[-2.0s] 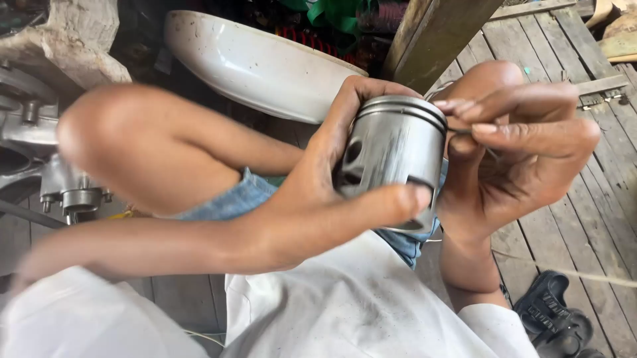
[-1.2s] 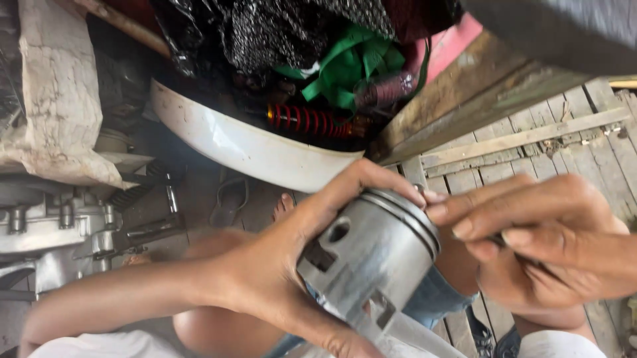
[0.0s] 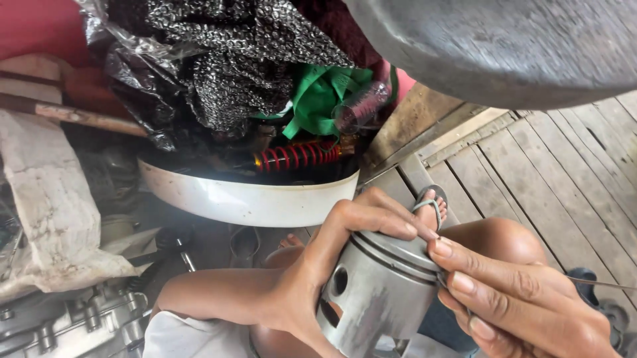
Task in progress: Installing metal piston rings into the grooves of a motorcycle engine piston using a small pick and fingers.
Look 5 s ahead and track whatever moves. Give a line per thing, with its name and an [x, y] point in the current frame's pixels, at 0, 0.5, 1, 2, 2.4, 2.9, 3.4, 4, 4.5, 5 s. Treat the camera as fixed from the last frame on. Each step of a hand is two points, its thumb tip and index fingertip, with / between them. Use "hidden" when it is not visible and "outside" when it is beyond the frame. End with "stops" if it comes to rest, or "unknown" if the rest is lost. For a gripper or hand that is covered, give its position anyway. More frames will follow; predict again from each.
silver metal piston: [378, 293] [377, 281] [376, 277] [371, 285] [379, 289] [378, 286] [384, 282] [385, 281] [432, 316] [408, 248]
small thin metal pick: [445, 284] [439, 279] [438, 276] [440, 261] [439, 267] [438, 254] [441, 255] [442, 228] [471, 203] [466, 218]
left hand: outside/[404, 229] [384, 337]/[393, 233] [406, 273]/[389, 232] [415, 356]/[368, 219] [445, 348]/[371, 237] [449, 337]/[362, 238] [468, 315]/[365, 256] [468, 305]/[367, 265] [475, 329]/[406, 290] [420, 332]/[388, 183]
right hand: [473, 313]/[446, 278] [466, 300]/[438, 272] [468, 288]/[443, 261] [460, 282]/[471, 293] [449, 284]/[469, 301] [456, 267]/[502, 264] [457, 274]/[502, 263] [462, 235]/[504, 237] [489, 201]/[537, 198] [482, 220]/[526, 216]

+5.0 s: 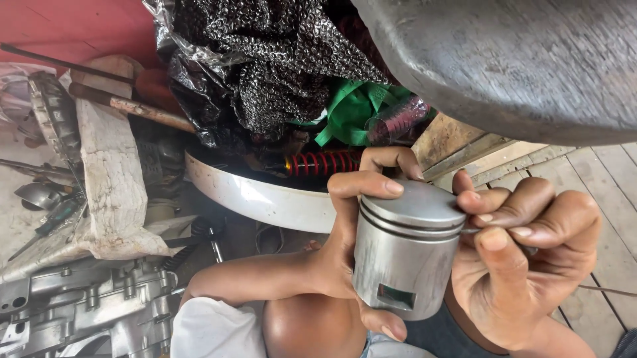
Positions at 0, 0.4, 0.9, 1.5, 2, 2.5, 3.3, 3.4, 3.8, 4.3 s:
silver metal piston: [408, 249] [412, 247] [423, 234] [408, 242] [409, 237] [412, 224] [416, 228] [417, 226] stops
small thin metal pick: [472, 231] [478, 234] [483, 225] [465, 240] [464, 233] [471, 226] [488, 231] [480, 234] [493, 222] [483, 233]
left hand: [410, 327]/[395, 187] [425, 330]/[393, 191] [442, 300]/[422, 194] [429, 292]/[412, 196] [434, 289]/[412, 190] [446, 278]/[409, 191] [452, 284]/[410, 194] [452, 283]/[408, 192] [454, 284]/[409, 191] [455, 283]/[414, 188]
right hand: [486, 234]/[531, 235] [499, 235]/[547, 235] [502, 227]/[548, 231] [484, 252]/[518, 256] [488, 244]/[506, 255] [494, 231]/[516, 242] [496, 249]/[513, 259] [490, 246]/[506, 256] [521, 240]/[531, 236] [504, 249]/[504, 251]

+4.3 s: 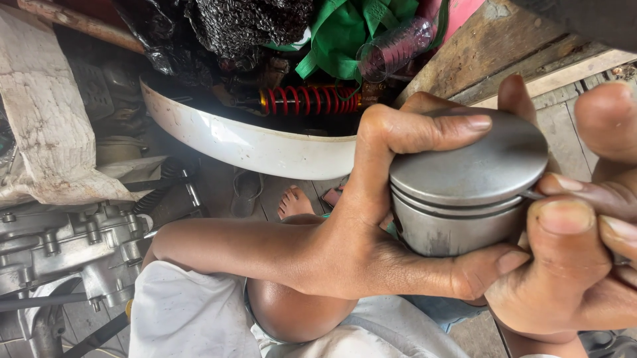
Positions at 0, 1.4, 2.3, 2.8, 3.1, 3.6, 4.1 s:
silver metal piston: [466, 183] [470, 187] [480, 185] [481, 202] [470, 206] [466, 198] [475, 196]
small thin metal pick: [535, 196] [546, 205] [547, 199] [564, 176] [540, 185] [530, 193] [537, 205]
left hand: [508, 267]/[465, 126] [521, 277]/[487, 132] [507, 266]/[483, 123] [515, 296]/[480, 130] [513, 310]/[469, 135] [520, 295]/[471, 129] [525, 286]/[469, 128]
right hand: [557, 216]/[573, 221] [568, 214]/[602, 208] [558, 226]/[582, 210] [515, 199]/[584, 192] [581, 176]/[567, 163] [539, 212]/[554, 214] [553, 217]/[555, 224]

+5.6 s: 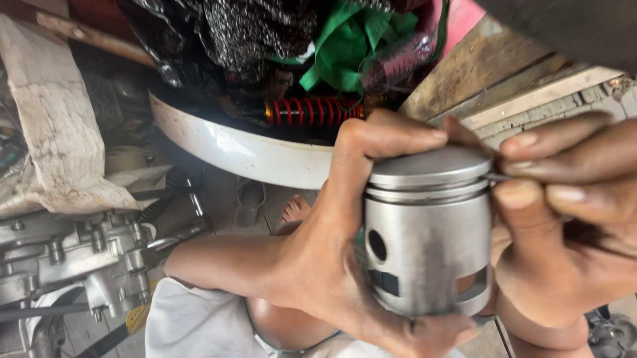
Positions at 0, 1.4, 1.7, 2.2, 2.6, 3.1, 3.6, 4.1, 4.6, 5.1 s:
silver metal piston: [428, 231] [407, 273] [416, 262] [413, 224] [421, 225] [419, 231] [424, 218] [416, 229] [418, 230] [423, 228]
small thin metal pick: [500, 177] [488, 248] [487, 245] [466, 203] [475, 215] [476, 231] [476, 223] [476, 228] [473, 232] [474, 240]
left hand: [459, 312]/[427, 132] [384, 347]/[430, 190] [421, 322]/[442, 194] [459, 282]/[429, 147] [466, 282]/[444, 159] [458, 277]/[444, 189] [462, 265]/[433, 150] [463, 271]/[428, 162] [461, 273]/[428, 160] [460, 270]/[438, 175]
right hand: [549, 199]/[589, 173] [495, 271]/[513, 282] [501, 261]/[554, 274] [480, 208]/[539, 234] [482, 223]/[539, 234] [481, 242]/[543, 247] [476, 231]/[532, 236] [480, 240]/[539, 242] [479, 246]/[522, 250] [482, 262]/[540, 257]

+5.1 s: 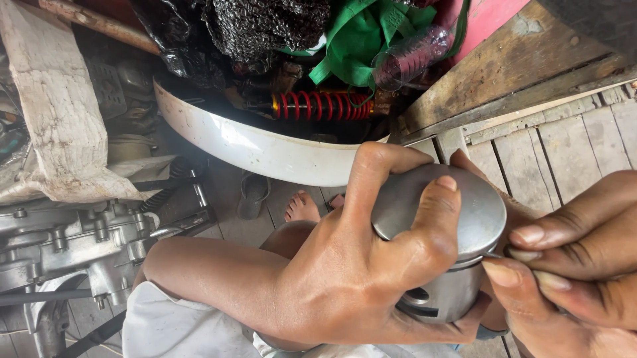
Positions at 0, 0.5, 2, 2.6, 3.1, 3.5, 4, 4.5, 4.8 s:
silver metal piston: [441, 244] [441, 244] [456, 231] [447, 272] [452, 252] [465, 232] [459, 270] [460, 244] [458, 226]
small thin metal pick: [495, 256] [493, 259] [509, 264] [534, 270] [515, 265] [512, 261] [538, 260] [519, 252] [506, 248]
left hand: [479, 290]/[465, 189] [479, 298]/[459, 188] [487, 257]/[485, 213] [484, 329]/[464, 210] [489, 285]/[476, 222] [505, 255]/[496, 216] [499, 330]/[475, 207] [499, 280]/[487, 219] [492, 250]/[489, 201]
right hand: [501, 279]/[571, 281] [508, 274]/[551, 248] [491, 270]/[511, 174] [530, 266]/[535, 207] [494, 246]/[524, 210] [545, 255]/[498, 174] [547, 270]/[505, 185] [525, 273]/[582, 277] [507, 279]/[535, 245]

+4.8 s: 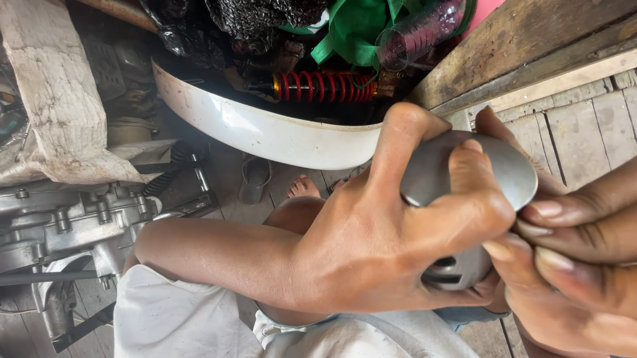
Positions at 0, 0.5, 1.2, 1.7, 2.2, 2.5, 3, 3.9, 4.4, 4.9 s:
silver metal piston: [466, 207] [481, 260] [492, 267] [521, 282] [516, 264] [490, 242] [486, 231] [481, 228] [472, 237] [475, 243]
small thin metal pick: [515, 232] [561, 233] [571, 244] [575, 269] [566, 257] [544, 241] [549, 243] [537, 214] [543, 233] [551, 232]
left hand: [501, 233]/[501, 178] [503, 321]/[497, 170] [492, 299]/[510, 171] outside/[525, 189] outside/[520, 179] [418, 351]/[501, 156] [401, 335]/[491, 151] [484, 293]/[487, 142] [479, 302]/[472, 155] [538, 262]/[479, 166]
right hand: [515, 263]/[547, 228] [585, 241]/[610, 233] [604, 208]/[521, 186] [604, 277]/outside [594, 267]/outside [576, 244]/outside [572, 253]/outside [555, 220]/outside [552, 243]/[634, 260] [563, 240]/outside

